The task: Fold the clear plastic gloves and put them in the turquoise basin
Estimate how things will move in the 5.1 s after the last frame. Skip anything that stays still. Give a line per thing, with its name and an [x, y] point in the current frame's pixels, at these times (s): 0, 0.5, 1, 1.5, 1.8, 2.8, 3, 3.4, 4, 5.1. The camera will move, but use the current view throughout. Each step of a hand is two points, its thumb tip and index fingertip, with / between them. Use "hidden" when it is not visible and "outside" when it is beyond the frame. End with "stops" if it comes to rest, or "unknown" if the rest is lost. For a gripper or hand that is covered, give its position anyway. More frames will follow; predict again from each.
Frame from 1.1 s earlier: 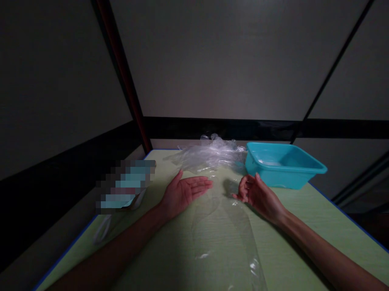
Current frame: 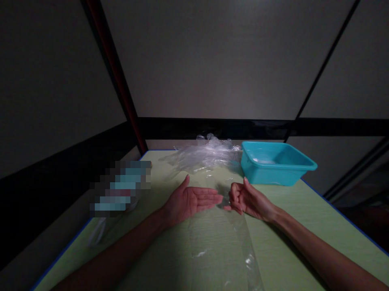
left hand: [190, 174]/[216, 193] [199, 181]/[224, 204] [200, 184]/[225, 206] [200, 182]/[224, 206] [200, 182]/[223, 205] [189, 173]/[215, 188] [190, 174]/[217, 193] [200, 184]/[227, 209] [212, 183]/[239, 210] [229, 222]/[248, 224]
right hand: [243, 177]/[239, 199] [233, 190]/[236, 216] [235, 193]/[239, 218] [252, 216]/[257, 256] [274, 259]/outside [264, 264]/[265, 262] [274, 271]/[275, 285] outside outside [269, 273]/[251, 273]

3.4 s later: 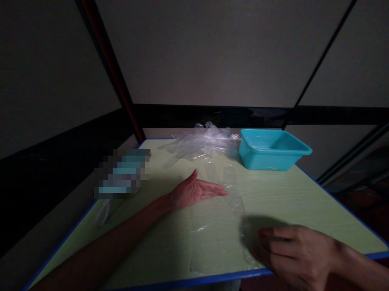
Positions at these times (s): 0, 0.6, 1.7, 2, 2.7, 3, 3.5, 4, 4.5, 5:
clear plastic glove: [217, 213] [216, 212] [215, 211] [214, 202] [217, 193] [214, 189] stops
left hand: [199, 168]/[225, 190] [210, 167]/[237, 191] [227, 201]/[245, 203] [223, 198]/[241, 201] [224, 184]/[242, 201] [218, 180]/[235, 179] [213, 172]/[235, 185] [212, 168]/[233, 182] stops
right hand: [281, 277]/[261, 276] [274, 279]/[266, 279] [262, 242]/[246, 242] [257, 214]/[246, 212] [239, 176]/[241, 181] [236, 176]/[233, 176] [233, 186]/[227, 177] [232, 189]/[225, 174] [229, 197]/[224, 169] [230, 186]/[221, 169]

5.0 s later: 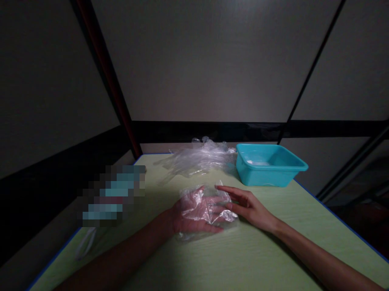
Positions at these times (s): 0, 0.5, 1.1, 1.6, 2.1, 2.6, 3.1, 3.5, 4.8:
left hand: [208, 188]/[228, 200] [191, 171]/[208, 188] [195, 198]/[188, 173] [193, 196]/[189, 174] [193, 193]/[191, 174] [192, 194]/[193, 175] [191, 193]/[192, 175] [199, 198]/[209, 187] [221, 230]/[237, 218]
right hand: [227, 208]/[218, 188] [226, 211]/[220, 190] [226, 210]/[221, 190] [230, 200]/[225, 188] [225, 190]/[223, 181] [220, 189]/[215, 174] [221, 188]/[215, 174] [230, 181]/[235, 189] [244, 191]/[252, 211]

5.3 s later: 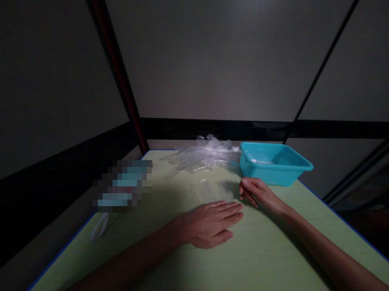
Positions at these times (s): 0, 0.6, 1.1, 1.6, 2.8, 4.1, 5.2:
clear plastic glove: [211, 202] [213, 202] [212, 203] [212, 202] [212, 202] [211, 197] [224, 205]
left hand: [233, 237]/[246, 216] [215, 209]/[219, 189] [213, 213]/[214, 192] unknown
right hand: [242, 180]/[240, 195] [224, 198]/[217, 186] [217, 212]/[213, 189] [216, 211]/[213, 189] [241, 216]/[245, 223] [237, 205]/[235, 208] [251, 184]/[250, 188]

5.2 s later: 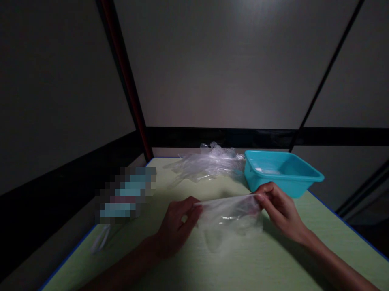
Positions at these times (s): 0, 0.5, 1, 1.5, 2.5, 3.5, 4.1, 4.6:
clear plastic glove: [230, 218] [221, 224] [223, 215] [217, 218] [216, 219] [217, 219] stops
left hand: [204, 208]/[203, 217] [206, 200]/[200, 208] [205, 223]/[199, 196] [187, 192]/[185, 177] [193, 203]/[196, 185] [193, 203]/[196, 184] [193, 199]/[196, 182] [227, 217]/[222, 196]
right hand: [258, 196]/[257, 200] [236, 198]/[240, 202] [240, 194]/[245, 196] [245, 222]/[257, 231] [222, 230]/[217, 195] [224, 232]/[221, 196] [222, 231]/[221, 196] [222, 229]/[221, 197]

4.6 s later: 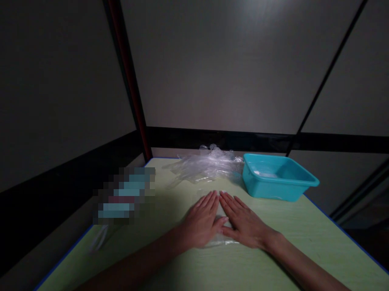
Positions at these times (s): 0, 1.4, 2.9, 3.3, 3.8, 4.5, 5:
left hand: [225, 218]/[221, 198] [220, 233]/[215, 200] [209, 210]/[204, 192] [200, 212]/[200, 192] [208, 240]/[209, 205] [216, 256]/[216, 208] [217, 250]/[213, 213]
right hand: [219, 230]/[219, 198] [217, 218]/[220, 194] unknown

